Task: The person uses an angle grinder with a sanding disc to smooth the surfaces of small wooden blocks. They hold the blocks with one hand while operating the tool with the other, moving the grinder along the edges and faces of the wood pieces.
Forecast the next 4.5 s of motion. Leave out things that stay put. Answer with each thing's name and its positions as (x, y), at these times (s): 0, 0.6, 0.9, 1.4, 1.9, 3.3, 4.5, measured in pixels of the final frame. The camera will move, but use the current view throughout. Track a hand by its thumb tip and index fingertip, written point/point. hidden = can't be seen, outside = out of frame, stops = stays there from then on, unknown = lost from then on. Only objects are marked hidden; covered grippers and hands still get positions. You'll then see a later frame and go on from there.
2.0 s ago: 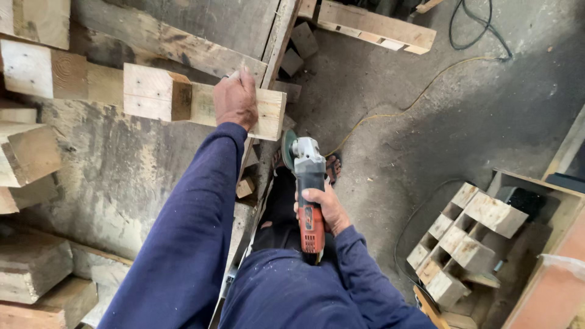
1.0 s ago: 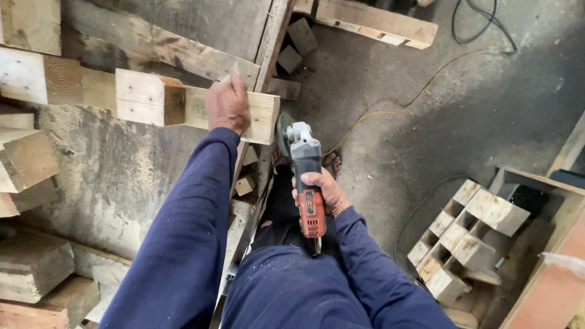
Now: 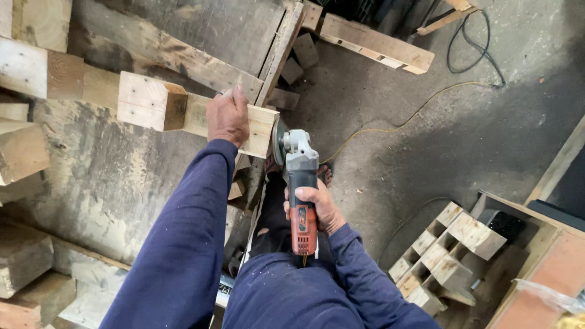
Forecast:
orange and grey angle grinder: (302, 187) (322, 172) (330, 156) (330, 160) (324, 147) (392, 118) (345, 188)
pale wooden plank with three blocks: (152, 102) (134, 116) (102, 175) (102, 175) (102, 175) (182, 150) (176, 217)
left hand: (242, 79)/(244, 97) (232, 93)/(232, 94) (289, 223)/(282, 194) (307, 240)/(297, 208) (305, 236)/(282, 201) (240, 149)/(208, 119) (213, 179)/(160, 180)
right hand: (301, 189)/(291, 185) (321, 174)/(312, 174) (327, 159)/(317, 158) (328, 165)/(317, 160) (317, 153)/(314, 150) (389, 127)/(379, 120) (342, 194)/(336, 184)

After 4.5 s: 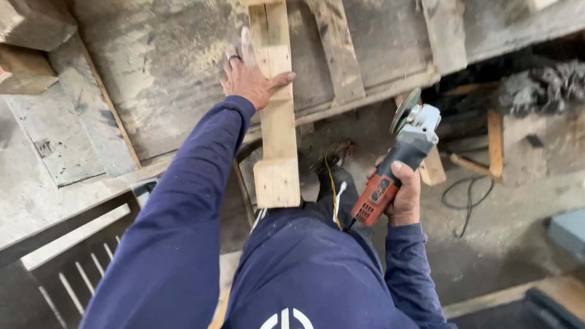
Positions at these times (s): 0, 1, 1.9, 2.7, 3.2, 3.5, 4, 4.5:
orange and grey angle grinder: (399, 163) (423, 223) (429, 190) (407, 251) (419, 256) (424, 240) (428, 225) (437, 224)
pale wooden plank with three blocks: (272, 69) (374, 157) (368, 28) (485, 170) (491, 167) (474, 153) (462, 147) (462, 148)
left hand: (295, 71)/(242, 26) (353, 147)/(371, 139) (299, 73)/(355, 46) (380, 178)/(418, 142) (422, 173)/(456, 166) (414, 157)/(441, 150) (415, 144)/(432, 135) (412, 150)/(426, 138)
right hand: (399, 165)/(389, 157) (422, 227)/(411, 212) (425, 193)/(413, 185) (414, 248)/(403, 240) (423, 255)/(410, 248) (427, 240)/(417, 236) (433, 226)/(417, 222) (443, 225)/(424, 215)

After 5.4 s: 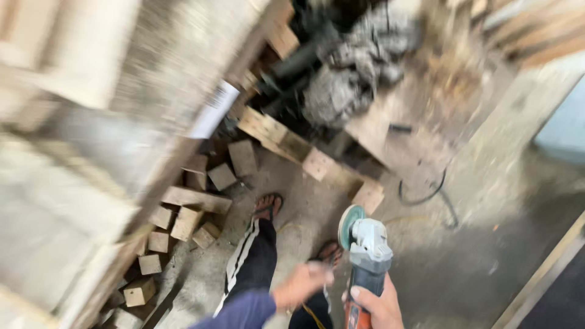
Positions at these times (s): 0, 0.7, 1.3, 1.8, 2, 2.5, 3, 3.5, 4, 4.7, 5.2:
orange and grey angle grinder: (366, 274) (222, 308) (124, 323) (74, 327) outside outside outside outside outside outside outside
left hand: (330, 279)/(330, 276) outside/(209, 325) outside outside outside outside outside outside outside outside outside
right hand: (356, 291)/(359, 263) outside/(220, 291) outside/(129, 316) outside/(95, 326) outside outside outside outside outside outside outside

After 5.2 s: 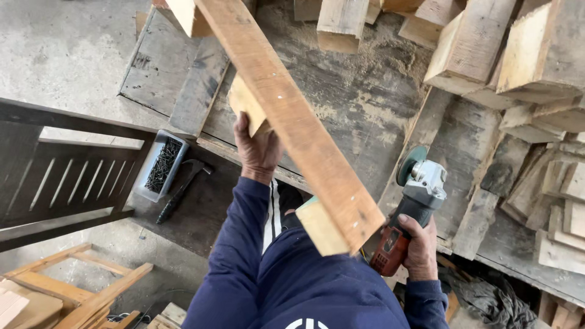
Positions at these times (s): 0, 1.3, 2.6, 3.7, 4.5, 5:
orange and grey angle grinder: (410, 212) (430, 235) (372, 171) (408, 214) (434, 229) (382, 180)
reddish plank with three blocks, one green-marked: (270, 101) (310, 92) (323, 128) (307, 129) (306, 123) (307, 119)
left hand: (246, 117)/(273, 96) (314, 100)/(305, 100) (305, 133)/(306, 94) (368, 146)/(368, 88) (408, 139)/(418, 91) (362, 177)/(360, 177)
right hand: (403, 219)/(407, 206) (426, 237)/(421, 230) (366, 173)/(367, 172) (406, 211)/(404, 210) (425, 230)/(424, 228) (372, 185)/(378, 174)

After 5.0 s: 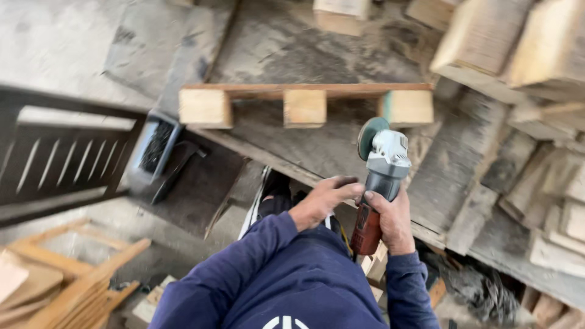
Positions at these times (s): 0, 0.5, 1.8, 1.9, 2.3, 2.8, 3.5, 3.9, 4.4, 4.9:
orange and grey angle grinder: (379, 187) (302, 171) (259, 133) (261, 137) (245, 115) (250, 101) (246, 153) (248, 170) (235, 171) (256, 168)
reddish plank with three blocks, one green-marked: (304, 102) (304, 102) (337, 102) (338, 113) (303, 105) stops
left hand: (358, 185)/(357, 180) (310, 184)/(312, 170) (207, 98)/(208, 101) (198, 97)/(199, 97) (241, 187)/(234, 162) (252, 176)/(248, 152) (254, 159)/(267, 154) (256, 170)/(262, 164) (245, 170)/(251, 164) (262, 173)/(266, 164)
right hand: (368, 194)/(375, 179) (299, 208)/(311, 175) (246, 159)/(262, 141) (246, 158)/(262, 135) (239, 136)/(254, 118) (234, 119)/(261, 98) (246, 184)/(260, 146) (252, 207)/(260, 155) (244, 205)/(246, 157) (263, 206)/(271, 160)

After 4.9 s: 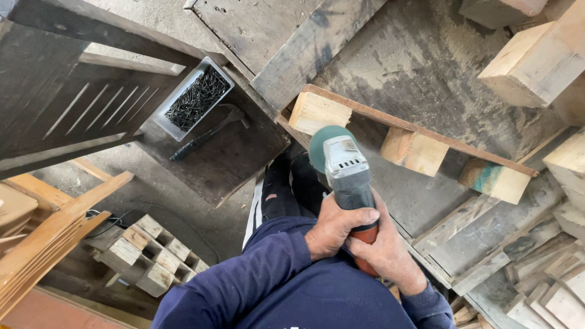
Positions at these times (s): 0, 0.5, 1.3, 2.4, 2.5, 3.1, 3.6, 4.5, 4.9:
orange and grey angle grinder: (353, 194) (342, 180) (346, 141) (372, 145) (365, 140) (374, 149) (393, 161) (412, 173) (390, 159)
left hand: (370, 214)/(367, 197) (363, 197)/(360, 186) (366, 162)/(367, 152) (391, 155)/(391, 146) (384, 150)/(383, 143) (392, 162)/(391, 152) (409, 176)/(408, 167) (427, 189)/(426, 182) (405, 170)/(401, 160)
right hand: (347, 239)/(364, 186) (343, 229)/(359, 171) (345, 192)/(357, 137) (362, 187)/(389, 136) (357, 184)/(383, 130) (365, 191)/(390, 142) (378, 203)/(409, 158) (393, 213)/(427, 171) (378, 199)/(403, 152)

